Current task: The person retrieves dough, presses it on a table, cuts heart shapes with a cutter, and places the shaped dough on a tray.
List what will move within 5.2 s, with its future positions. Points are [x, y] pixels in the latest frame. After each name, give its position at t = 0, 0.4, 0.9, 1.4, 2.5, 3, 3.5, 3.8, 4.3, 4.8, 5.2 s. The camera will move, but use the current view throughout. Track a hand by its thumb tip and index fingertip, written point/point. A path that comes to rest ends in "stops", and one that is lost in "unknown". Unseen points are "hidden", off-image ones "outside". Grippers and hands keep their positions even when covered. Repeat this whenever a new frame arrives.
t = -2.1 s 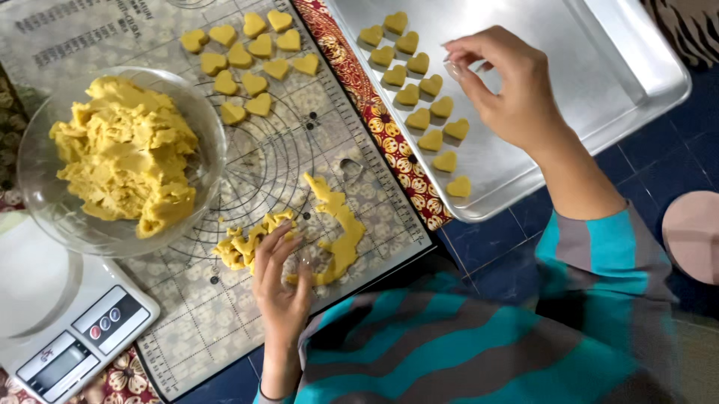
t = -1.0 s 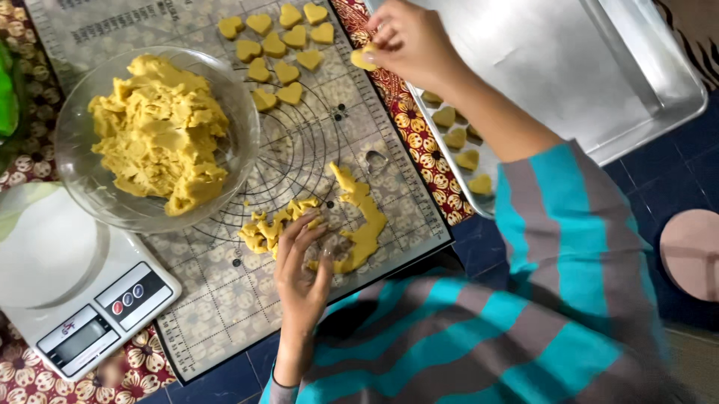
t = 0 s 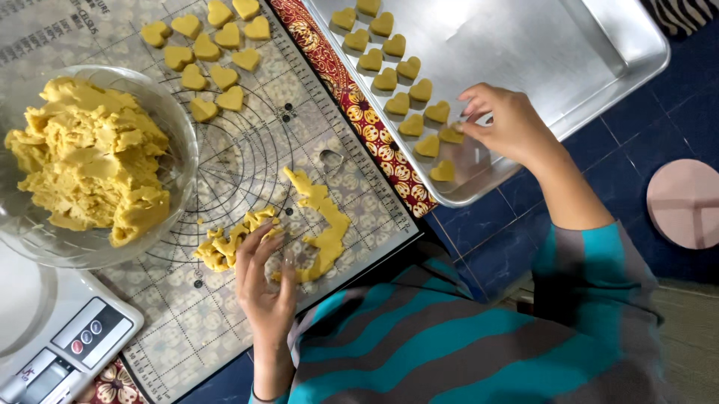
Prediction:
heart-shaped dough piece: [257, 28] [257, 28] [257, 25] [368, 64] [465, 158] stops
heart-shaped dough piece: [246, 7] [246, 7] [246, 7] [246, 7] [246, 7] [245, 8] [244, 7] [245, 7] outside [502, 103] [502, 140]
right hand: [460, 132]/[459, 105] [296, 54]/[288, 38] [259, 38]/[269, 31] [381, 63]/[372, 45] [435, 77]/[430, 58] [247, 9]/[266, 12] [241, 8]/outside [248, 15]/[261, 15] outside [506, 97]/[505, 63] [511, 134]/[498, 109]

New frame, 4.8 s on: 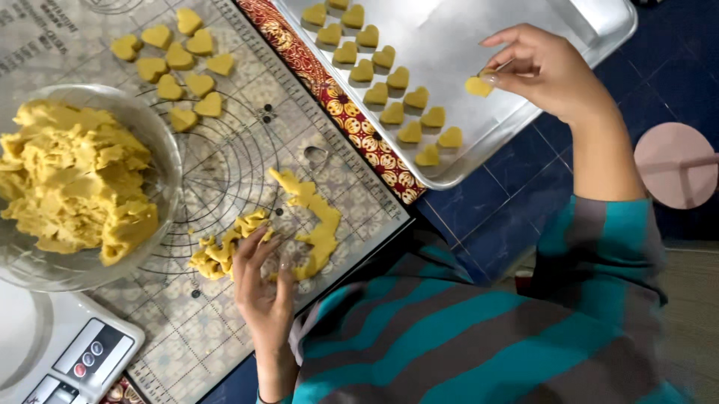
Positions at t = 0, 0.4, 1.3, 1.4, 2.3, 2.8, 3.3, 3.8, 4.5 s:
heart-shaped dough piece: [479, 85] [482, 123] [463, 131] stops
heart-shaped dough piece: [188, 20] [188, 20] [188, 20] [188, 20] outside outside outside stops
right hand: [482, 79]/[478, 46] [492, 117]/[478, 93] [384, 47]/[371, 25] [288, 40]/[278, 30] outside outside outside outside [227, 43]/[227, 53]

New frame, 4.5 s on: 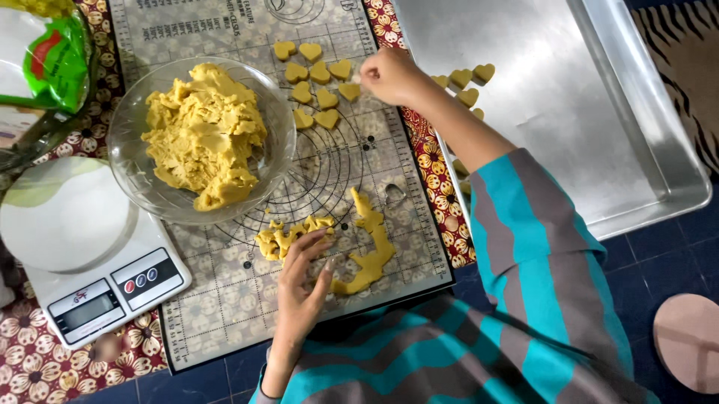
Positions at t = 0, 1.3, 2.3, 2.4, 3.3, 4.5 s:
heart-shaped dough piece: [349, 91] [492, 94] stops
heart-shaped dough piece: [340, 70] [340, 70] [340, 70] [340, 70] [377, 75] [499, 113]
right hand: [364, 70]/[358, 77] [495, 87]/[501, 78] [479, 93]/[495, 81] [473, 66]/[487, 51] [385, 67]/[384, 52] [514, 108]/[513, 91]

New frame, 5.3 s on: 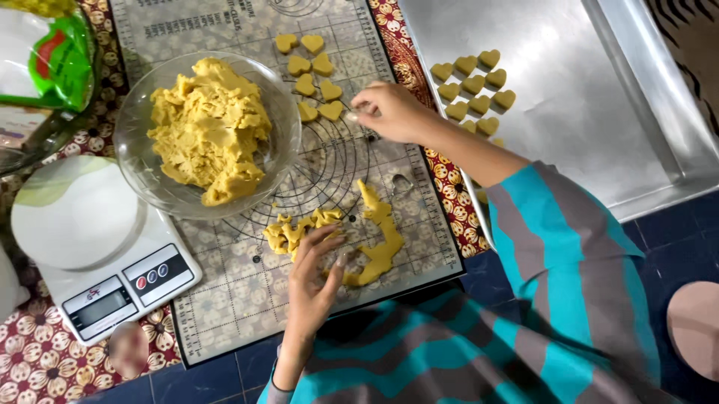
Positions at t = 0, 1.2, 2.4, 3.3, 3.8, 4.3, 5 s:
heart-shaped dough piece: [330, 110] [528, 112] [510, 121] stops
heart-shaped dough piece: [329, 91] [329, 91] [329, 91] [348, 101] [537, 140] [518, 140] hidden
right hand: [356, 113]/[352, 107] [534, 104]/[539, 98] [353, 103]/[347, 88] [349, 100]/[351, 86] [534, 132]/[539, 116] [514, 145]/[519, 121] [452, 110]/[459, 71]

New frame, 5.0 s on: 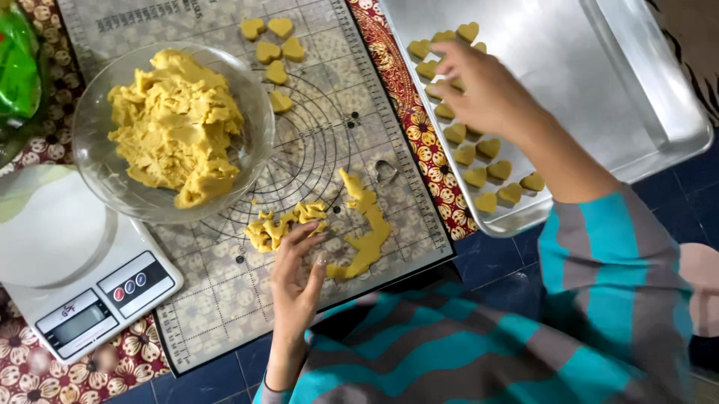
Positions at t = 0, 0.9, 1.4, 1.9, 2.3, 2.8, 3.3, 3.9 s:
heart-shaped dough piece: [280, 101] [285, 108] [494, 62] [531, 131] [528, 135] [521, 139] [513, 138] [511, 140]
right hand: [433, 86]/[437, 43] [286, 115]/[283, 103] [487, 69]/[489, 56] [525, 133]/[533, 123] [534, 131]/[526, 121] [519, 136]/[526, 125] [515, 135]/[518, 126] [517, 115]/[521, 96]

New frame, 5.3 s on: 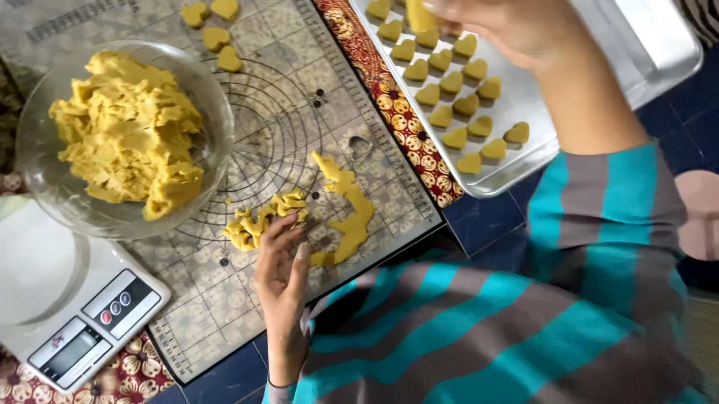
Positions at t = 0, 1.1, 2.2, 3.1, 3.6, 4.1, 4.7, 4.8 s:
heart-shaped dough piece: [421, 15] [503, 115] hidden [489, 116] [489, 116] [489, 116] hidden hidden
heart-shaped dough piece: [228, 59] [228, 59] [222, 66] outside outside outside outside outside
left hand: [303, 250]/[307, 234] [306, 249]/[304, 234] [295, 257]/[299, 240] [293, 244]/[294, 229] [302, 238]/[300, 220] [302, 235]/[301, 219] [295, 243]/[299, 225] [292, 246]/[298, 228]
right hand: [440, 8]/outside [506, 111]/[507, 83] [248, 64]/[228, 63] outside outside outside outside outside

